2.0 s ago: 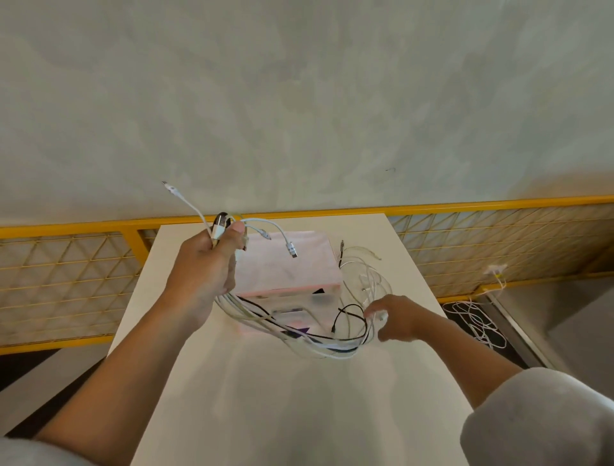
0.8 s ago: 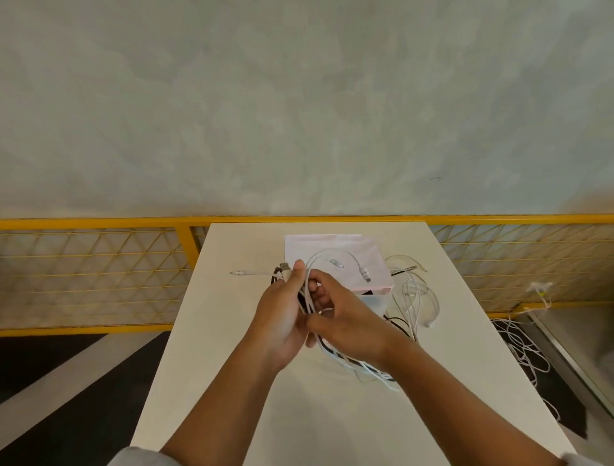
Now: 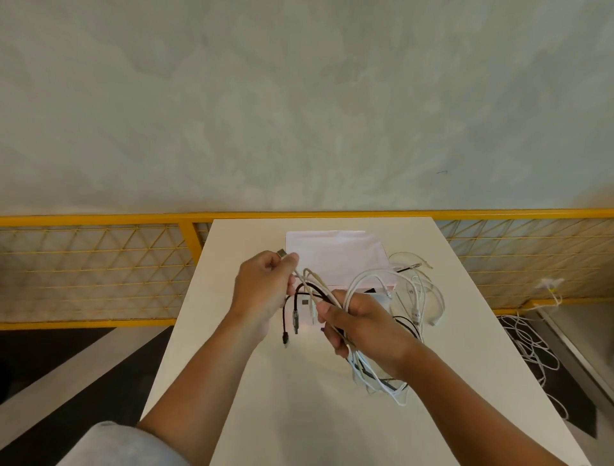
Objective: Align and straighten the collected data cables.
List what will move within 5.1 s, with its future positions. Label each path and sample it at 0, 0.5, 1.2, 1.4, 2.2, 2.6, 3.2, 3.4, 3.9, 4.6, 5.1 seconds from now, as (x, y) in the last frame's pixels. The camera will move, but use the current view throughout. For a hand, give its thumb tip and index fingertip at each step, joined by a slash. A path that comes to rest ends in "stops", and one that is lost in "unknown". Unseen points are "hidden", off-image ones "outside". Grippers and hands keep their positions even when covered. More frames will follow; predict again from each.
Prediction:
bundle of white, black and beige data cables: (350, 322) (383, 319) (397, 310) (393, 305) (385, 288) (394, 301) (406, 309) (412, 317) (405, 317) (390, 317) (399, 316)
left hand: (294, 256)/(287, 274) (290, 278)/(279, 289) (344, 281)/(346, 296) (348, 283)/(351, 279) (347, 290)/(340, 307) (357, 289)/(353, 299) (351, 268)/(352, 257) (351, 251)/(354, 255) (327, 243)/(330, 259) (319, 252)/(323, 262) (330, 256)/(335, 263)
right hand: (319, 304)/(323, 324) (347, 305)/(356, 320) (359, 305)/(363, 291) (355, 311)/(363, 304) (381, 306)/(373, 311) (360, 274)/(350, 268) (373, 261)/(366, 255) (368, 261)/(366, 258) (361, 264)/(349, 253) (355, 284)/(340, 278) (358, 286)/(357, 278)

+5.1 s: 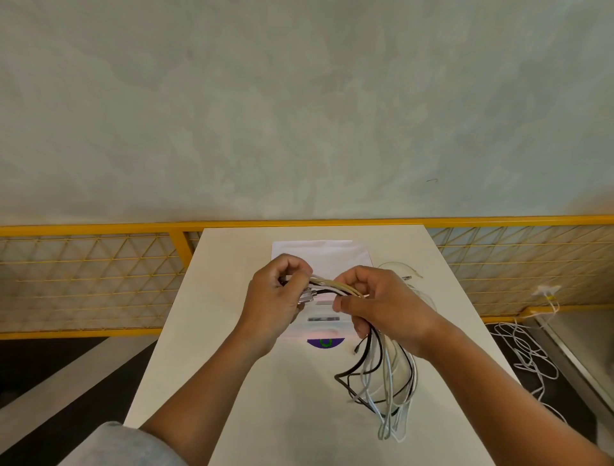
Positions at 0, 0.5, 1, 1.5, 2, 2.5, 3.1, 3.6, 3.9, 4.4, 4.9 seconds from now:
bundle of white, black and beige data cables: (374, 331) (386, 333) (390, 338) (389, 346) (391, 344) (379, 346) (374, 345) (384, 321) (400, 297) (361, 238) (380, 258)
left hand: (306, 270)/(311, 277) (319, 279)/(316, 275) (321, 272)/(331, 287) (324, 295)/(319, 313) (305, 294)/(306, 302) (345, 245)/(351, 276) (351, 236)/(353, 285) (330, 217)/(323, 269) (328, 202)/(303, 246) (317, 187)/(291, 222) (327, 158)/(319, 209)
right hand: (333, 301)/(332, 292) (349, 283)/(339, 284) (337, 287)/(342, 304) (330, 298)/(332, 311) (333, 290)/(330, 300) (322, 299)/(320, 310) (322, 295)/(316, 293) (324, 265)/(331, 271) (337, 232)/(347, 260) (364, 226)/(395, 262) (337, 222)/(334, 224)

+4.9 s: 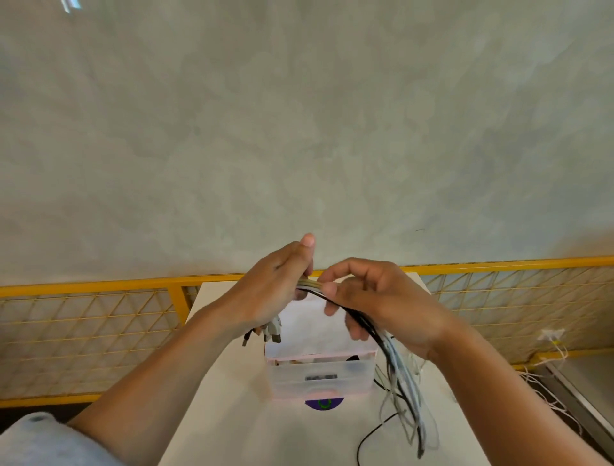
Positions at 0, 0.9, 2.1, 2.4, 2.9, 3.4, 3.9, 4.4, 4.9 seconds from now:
bundle of white, black and beige data cables: (365, 322) (350, 343) (349, 338) (354, 340) (350, 341) (344, 349) (340, 336) (342, 338) (343, 330)
left hand: (312, 233)/(308, 276) (316, 230)/(305, 295) (332, 250)/(326, 291) (330, 263)/(326, 290) (319, 270)/(308, 291) (304, 288)/(282, 306) (288, 257)/(280, 281) (287, 259)/(283, 284) (276, 253)/(272, 276)
right hand: (324, 289)/(322, 290) (318, 298)/(315, 303) (318, 284)/(321, 289) (327, 285)/(331, 291) (343, 288)/(375, 289) (352, 272)/(383, 277) (369, 252)/(406, 268) (382, 255)/(402, 273) (391, 265)/(420, 283)

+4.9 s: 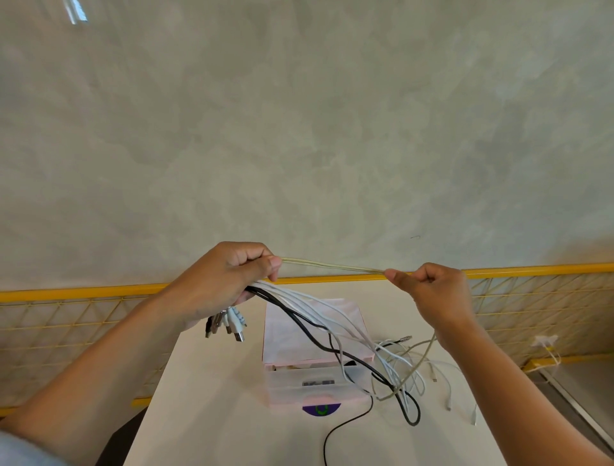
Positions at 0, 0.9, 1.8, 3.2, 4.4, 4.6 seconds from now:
bundle of white, black and beige data cables: (341, 334) (342, 360) (340, 356) (341, 347) (333, 329) (334, 334)
left hand: (276, 258)/(272, 281) (307, 270)/(304, 293) (314, 270)/(304, 299) (309, 274)/(299, 296) (274, 248)/(267, 271) (284, 262)/(276, 286)
right hand: (387, 270)/(415, 288) (345, 283)/(341, 285) (321, 299)/(323, 299) (350, 282)/(355, 299) (378, 297)/(375, 319) (371, 300)/(384, 332)

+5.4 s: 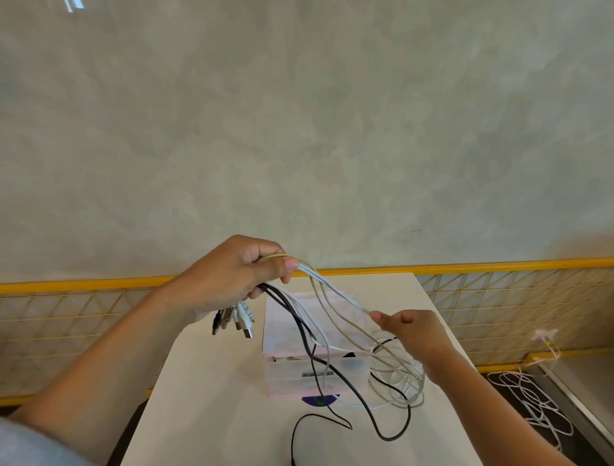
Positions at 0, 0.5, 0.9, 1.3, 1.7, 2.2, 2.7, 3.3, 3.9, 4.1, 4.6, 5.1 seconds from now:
bundle of white, black and beige data cables: (336, 331) (346, 340) (338, 330) (334, 330) (335, 335) (331, 356) (335, 344) (343, 350) (348, 342) (357, 343) (365, 331) (359, 319)
left hand: (296, 257)/(285, 281) (317, 268)/(308, 291) (303, 270)/(286, 308) (288, 285)/(260, 312) (292, 297)/(259, 320) (305, 289)/(284, 316) (301, 261)/(293, 291) (305, 263)/(296, 292) (316, 263)/(304, 294) (311, 259)/(300, 290) (321, 270)/(316, 303) (301, 260)/(278, 287)
right hand: (371, 313)/(403, 336) (319, 306)/(313, 283) (343, 282)/(345, 301) (369, 284)/(365, 286) (371, 276)/(378, 284) (370, 275)/(389, 303) (331, 280)/(326, 283) (304, 307)/(302, 313) (320, 306)/(323, 328) (314, 287)/(324, 313) (319, 276)/(359, 299) (346, 288)/(357, 310)

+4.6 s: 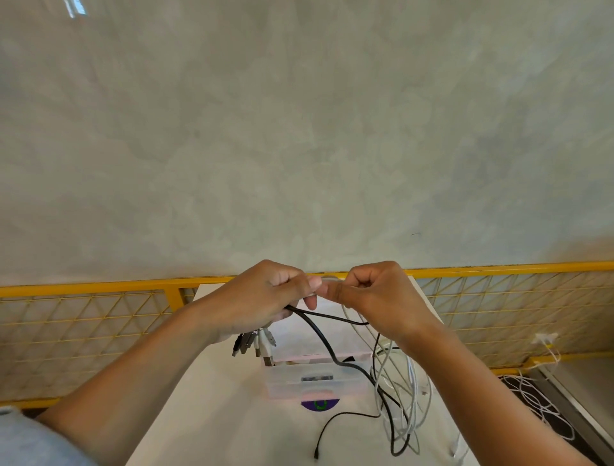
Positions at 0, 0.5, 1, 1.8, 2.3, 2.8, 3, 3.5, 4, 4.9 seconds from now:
bundle of white, black and beige data cables: (365, 336) (359, 324) (346, 322) (334, 299) (334, 306) (338, 312) (344, 323) (369, 330) (358, 305) (348, 354)
left hand: (321, 275)/(315, 308) (300, 264)/(277, 292) (282, 256)/(267, 285) (270, 239)/(256, 267) (268, 240)/(254, 268) (279, 244)/(266, 271) (291, 248)/(275, 279) (315, 282)/(280, 297) (303, 293)/(275, 314) (314, 246)/(291, 276)
right hand: (318, 281)/(358, 304) (345, 292)/(357, 315) (362, 317)/(358, 317) (380, 286)/(370, 295) (385, 305)/(393, 331) (382, 299)/(398, 336) (354, 309)/(360, 296) (322, 300)/(321, 298) (372, 284)/(367, 287) (295, 298)/(293, 310)

